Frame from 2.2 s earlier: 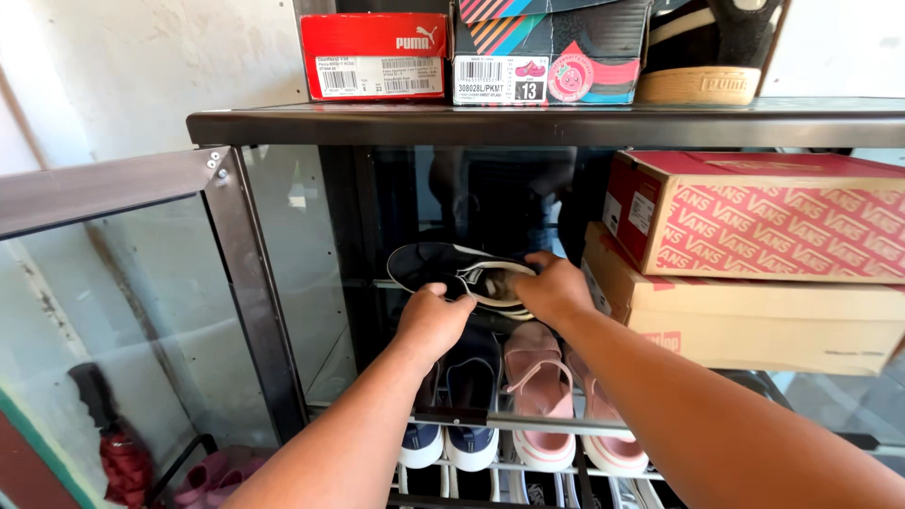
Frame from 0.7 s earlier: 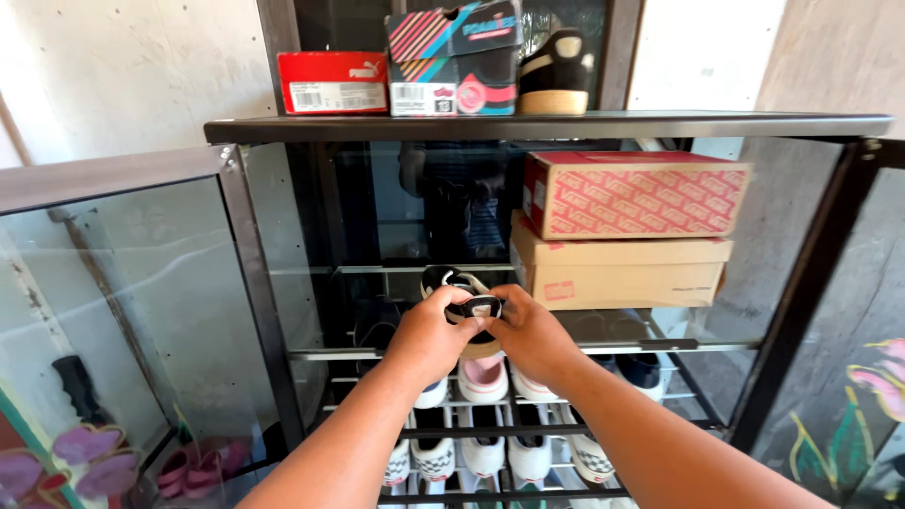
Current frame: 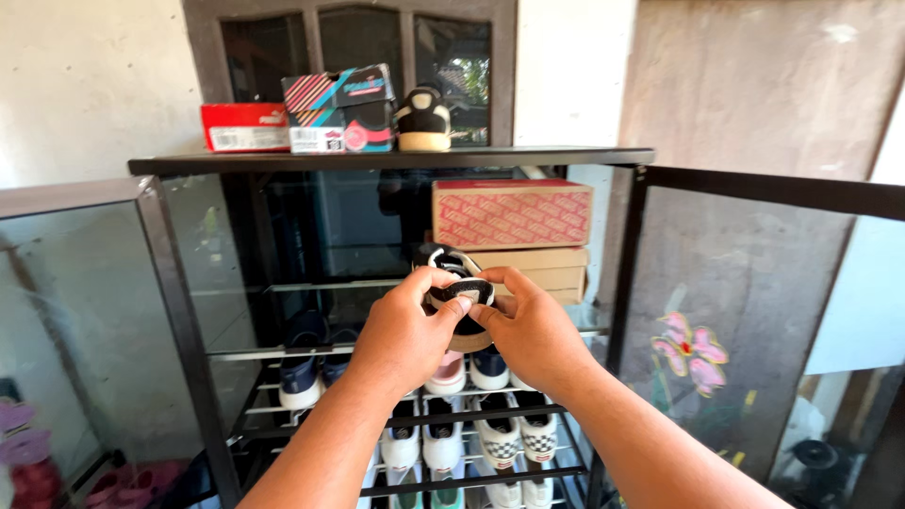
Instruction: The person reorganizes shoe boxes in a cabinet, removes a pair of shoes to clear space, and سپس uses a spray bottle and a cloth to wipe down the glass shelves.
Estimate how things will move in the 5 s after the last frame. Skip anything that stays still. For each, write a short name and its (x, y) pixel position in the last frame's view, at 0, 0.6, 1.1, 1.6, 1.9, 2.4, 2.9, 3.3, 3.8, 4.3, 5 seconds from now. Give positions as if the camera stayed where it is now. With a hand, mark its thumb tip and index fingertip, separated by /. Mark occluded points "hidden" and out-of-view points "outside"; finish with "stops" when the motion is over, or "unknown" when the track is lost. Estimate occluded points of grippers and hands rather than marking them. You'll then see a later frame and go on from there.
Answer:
black Puma sneaker with gum sole: (455, 290) (538, 221) (509, 116) (479, 128) (475, 110) (465, 109) (462, 121) (463, 116) (462, 116) (467, 109) (467, 109)
left hand: (464, 306)/(449, 292) (554, 260)/(536, 230) (525, 150)/(510, 119) (488, 124)/(475, 111) (478, 114)/(463, 88) (434, 128)/(415, 105) (430, 139)/(417, 125) (432, 134)/(417, 117) (430, 132)/(412, 120) (436, 176)/(431, 154) (458, 221)/(438, 202)
right hand: (474, 307)/(480, 282) (560, 266)/(560, 226) (532, 160)/(549, 122) (496, 135)/(512, 106) (491, 108)/(505, 86) (477, 107)/(492, 88) (468, 114)/(482, 96) (468, 114)/(486, 93) (468, 114)/(483, 89) (480, 155)/(493, 129) (549, 212)/(571, 207)

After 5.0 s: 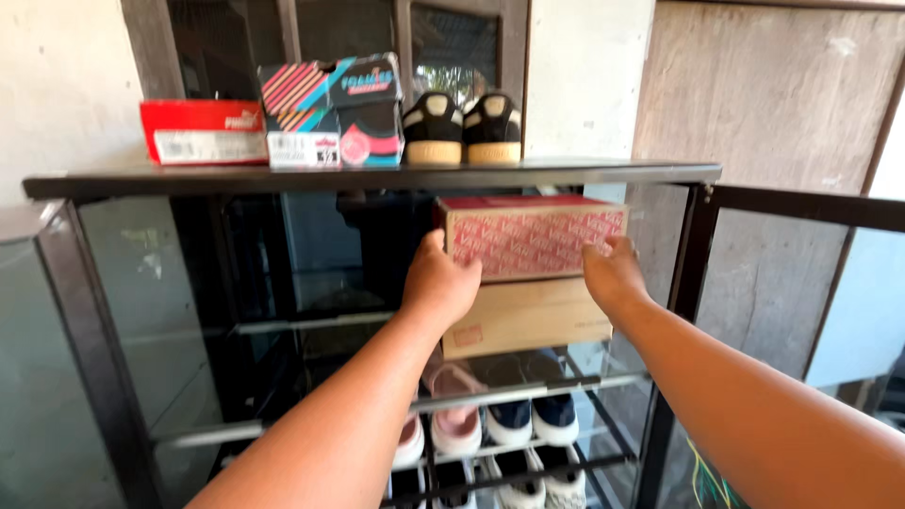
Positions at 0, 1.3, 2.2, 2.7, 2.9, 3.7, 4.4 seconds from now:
red Vans shoe box: (529, 238) (503, 263) (535, 374) (783, 401) (900, 291) (795, 103) (746, 54)
left hand: (476, 259)/(446, 234) (390, 223)/(399, 275) (377, 369)/(396, 371) outside unknown
right hand: (586, 243)/(608, 235) (623, 238)/(624, 264) (717, 356)/(680, 341) outside outside outside/(872, 81) outside/(896, 25)

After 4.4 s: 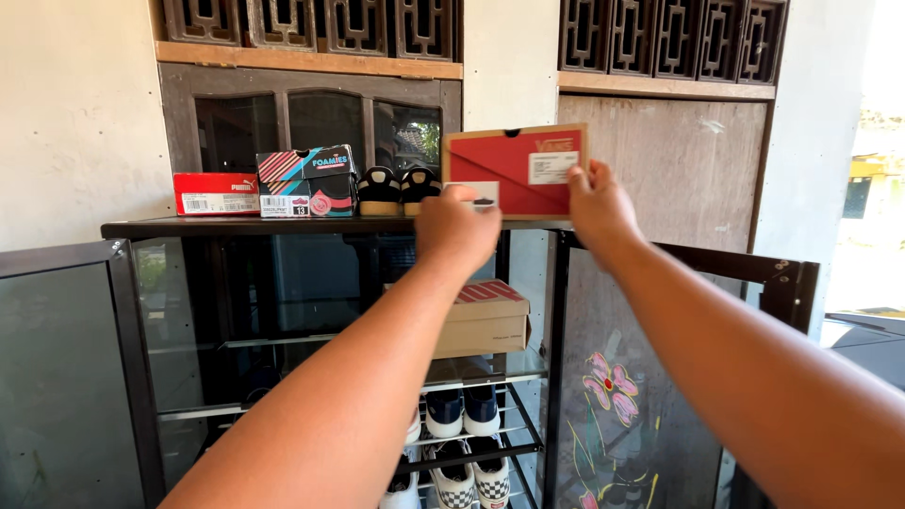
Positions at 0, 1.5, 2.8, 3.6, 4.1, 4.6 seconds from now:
brown Fitflop shoe box: (478, 320) (478, 320) (455, 303) (445, 307) (437, 311) (431, 319)
left hand: (492, 215)/(473, 203) (462, 228)/(446, 202) (415, 299)/(387, 295) (407, 307)/(388, 308) (389, 300)/(382, 311) (369, 308)/(368, 334)
right hand: (571, 168)/(585, 160) (549, 196)/(556, 183) (493, 297)/(518, 289) (489, 303)/(521, 303) (489, 309)/(509, 311) (491, 303)/(508, 326)

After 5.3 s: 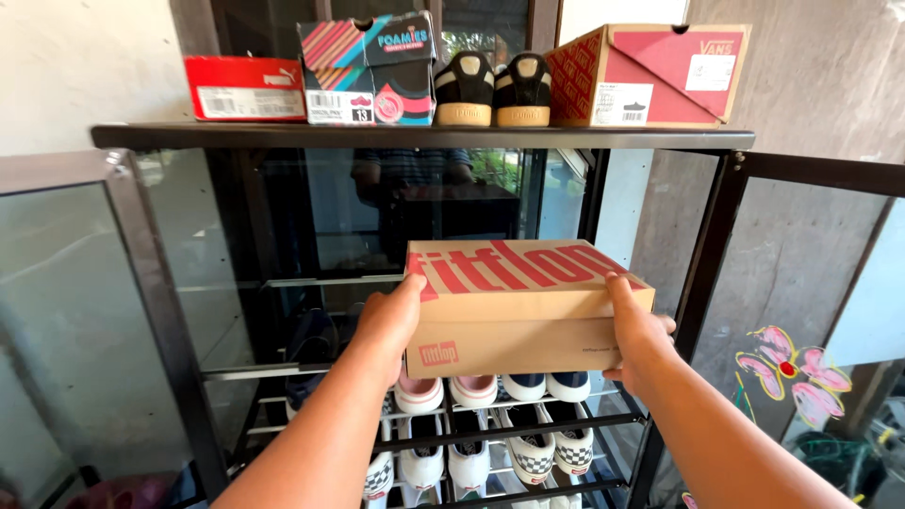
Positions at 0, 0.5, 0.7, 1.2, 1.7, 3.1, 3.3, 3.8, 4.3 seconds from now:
brown Fitflop shoe box: (523, 307) (567, 378) (621, 421) outside hidden outside outside outside outside
left hand: (416, 277)/(400, 304) (416, 352)/(423, 372) (418, 391)/(430, 393) unknown
right hand: (610, 274)/(657, 323) (679, 349)/(697, 374) (757, 368)/(752, 391) outside unknown

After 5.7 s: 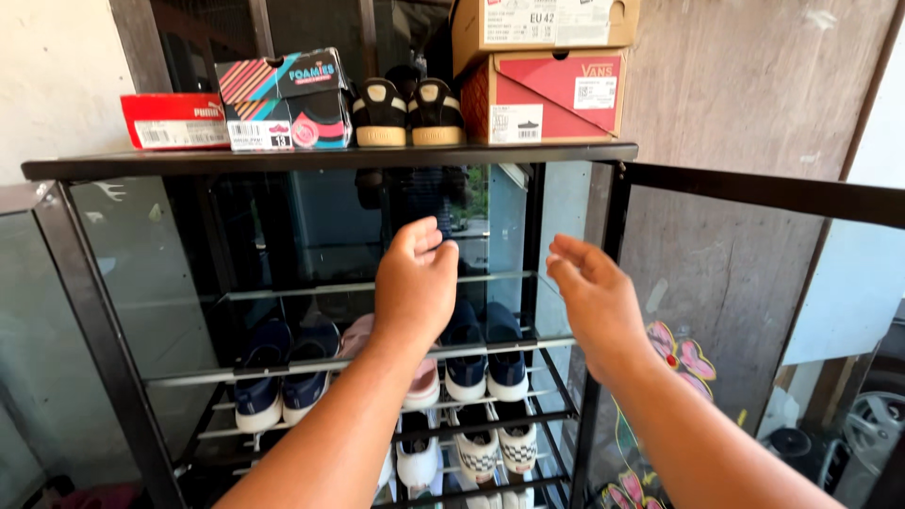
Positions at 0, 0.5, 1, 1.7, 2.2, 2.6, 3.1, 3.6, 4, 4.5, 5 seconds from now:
left hand: (450, 244)/(435, 221) (464, 347)/(445, 319) (461, 436)/(442, 391) outside outside unknown
right hand: (554, 262)/(556, 246) (581, 358)/(579, 334) (599, 447)/(594, 408) outside outside unknown

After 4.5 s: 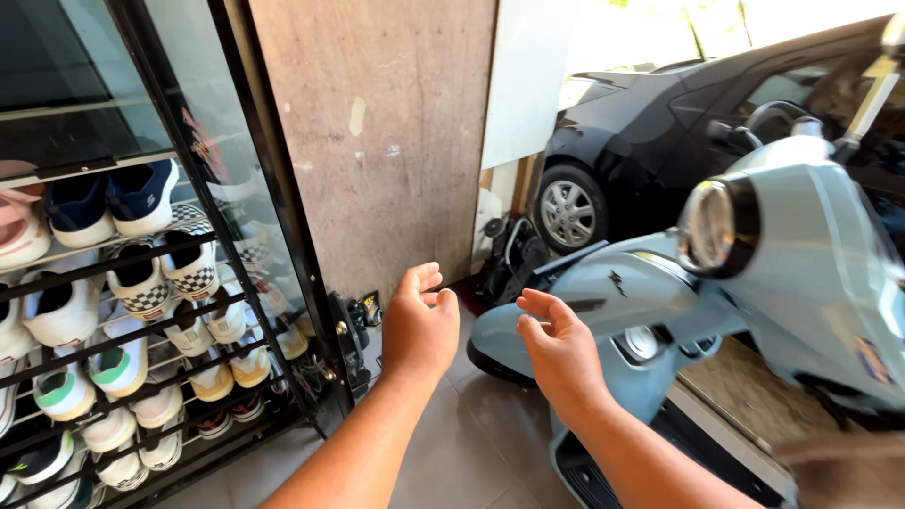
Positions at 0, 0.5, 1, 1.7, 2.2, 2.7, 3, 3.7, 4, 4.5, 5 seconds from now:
black spray bottle: hidden hidden hidden (373, 318) (373, 318) (373, 318) (374, 321) (390, 308) (403, 292) (426, 279) (456, 279)
left hand: (444, 290)/(433, 266) (423, 235)/(412, 225) (409, 233)/(402, 228) (370, 245)/(363, 242) (364, 275)/(357, 273) (355, 298)/(350, 296) (354, 304)/(348, 301) (371, 294)/(365, 291) (385, 282)/(379, 278) (409, 271)/(400, 262) (468, 285)/(442, 267)
right hand: (524, 322)/(525, 297) (475, 238)/(472, 226) (449, 235)/(445, 228) (409, 251)/(405, 248) (388, 282)/(385, 280) (376, 310)/(376, 303) (372, 315)/(367, 296) (387, 295)/(393, 291) (396, 280)/(403, 274) (417, 262)/(427, 261) (444, 267)/(465, 268)

